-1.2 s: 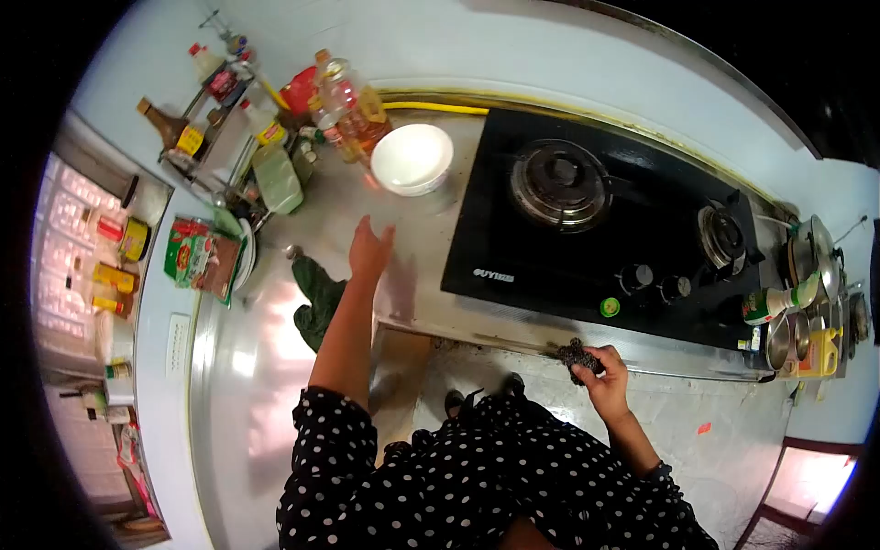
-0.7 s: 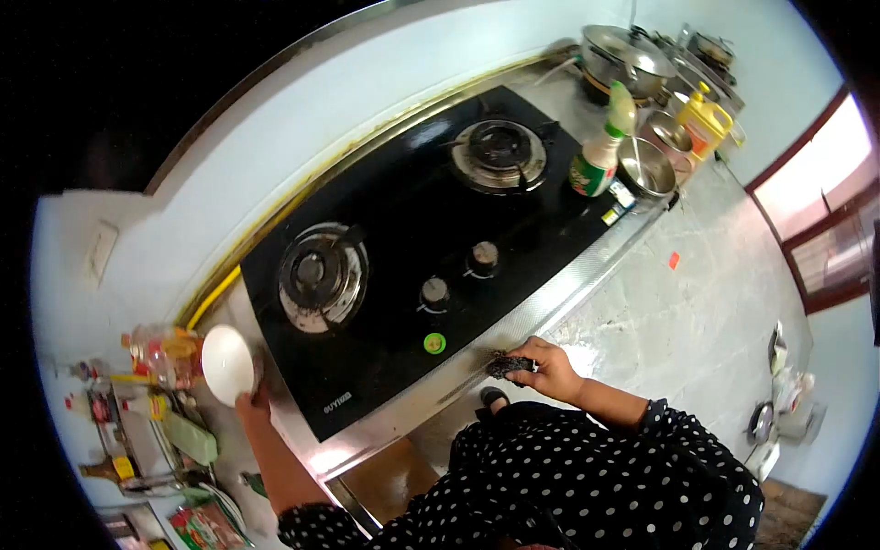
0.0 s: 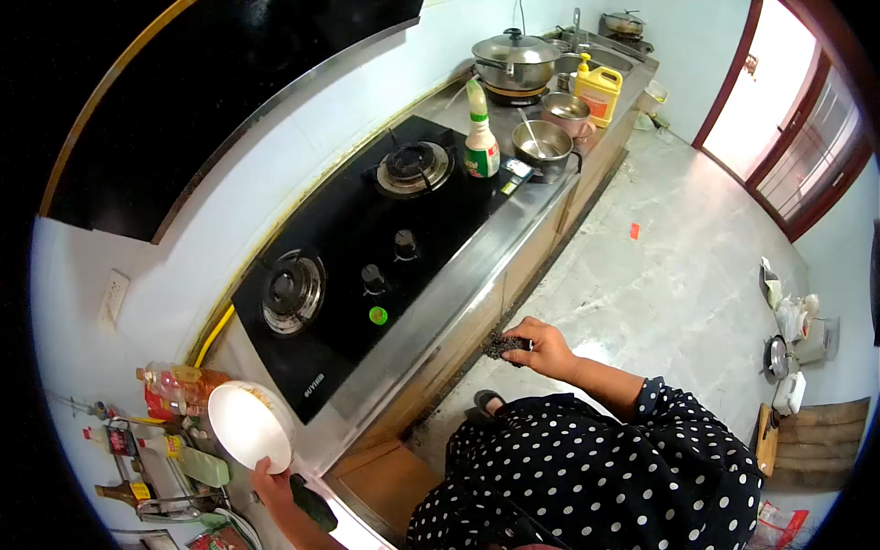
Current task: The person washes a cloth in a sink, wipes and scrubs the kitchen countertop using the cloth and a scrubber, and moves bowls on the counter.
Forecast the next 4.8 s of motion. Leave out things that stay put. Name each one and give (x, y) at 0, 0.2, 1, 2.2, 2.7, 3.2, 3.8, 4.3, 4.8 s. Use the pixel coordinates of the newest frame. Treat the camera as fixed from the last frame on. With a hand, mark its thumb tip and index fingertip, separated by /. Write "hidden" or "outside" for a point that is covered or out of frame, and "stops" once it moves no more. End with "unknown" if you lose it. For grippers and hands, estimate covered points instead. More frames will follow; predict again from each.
white floral bowl: (253, 426) (282, 426) (599, 220) (655, 118) (613, 61) (580, 69) (578, 83) (590, 73) (590, 73)
steel wool scrubber: (503, 344) (532, 351) (698, 275) (715, 180) (690, 133) (684, 139) (675, 139) (673, 134) (673, 158)
left hand: (265, 461)/(264, 444) (291, 464)/(289, 446) (590, 245)/(578, 234) (647, 120)/(654, 126) (625, 71)/(619, 75) (582, 64)/(576, 71) (577, 77)/(574, 81) (623, 67)/(614, 65) (659, 269)/(656, 271)
right hand: (506, 357)/(505, 338) (532, 364)/(531, 346) (697, 277)/(699, 270) (714, 180)/(716, 178) (690, 134)/(690, 132) (684, 140)/(684, 137) (675, 140)/(674, 138) (674, 135)/(672, 133) (674, 159)/(671, 155)

